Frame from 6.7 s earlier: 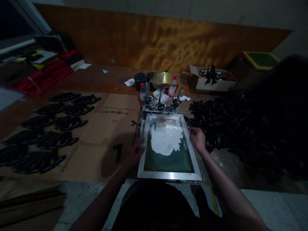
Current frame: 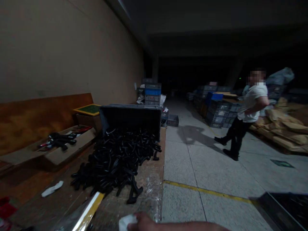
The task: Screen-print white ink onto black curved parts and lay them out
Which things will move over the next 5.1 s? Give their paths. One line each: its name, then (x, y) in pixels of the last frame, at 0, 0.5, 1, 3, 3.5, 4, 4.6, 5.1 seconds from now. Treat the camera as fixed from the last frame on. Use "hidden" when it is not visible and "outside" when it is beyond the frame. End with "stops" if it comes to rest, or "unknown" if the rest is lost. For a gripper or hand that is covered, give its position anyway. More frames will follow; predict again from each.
folded white wiping cloth: hidden hidden outside hidden hidden outside (136, 226) (136, 222)

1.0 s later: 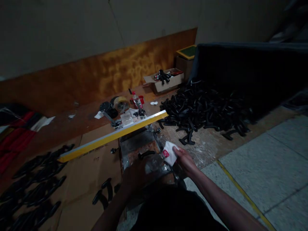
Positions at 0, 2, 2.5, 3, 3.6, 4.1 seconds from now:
clear plastic bottle with red cap: hidden (109, 127) (109, 123) (111, 118) stops
folded white wiping cloth: (171, 153) hidden hidden (170, 153) (178, 155) (179, 153)

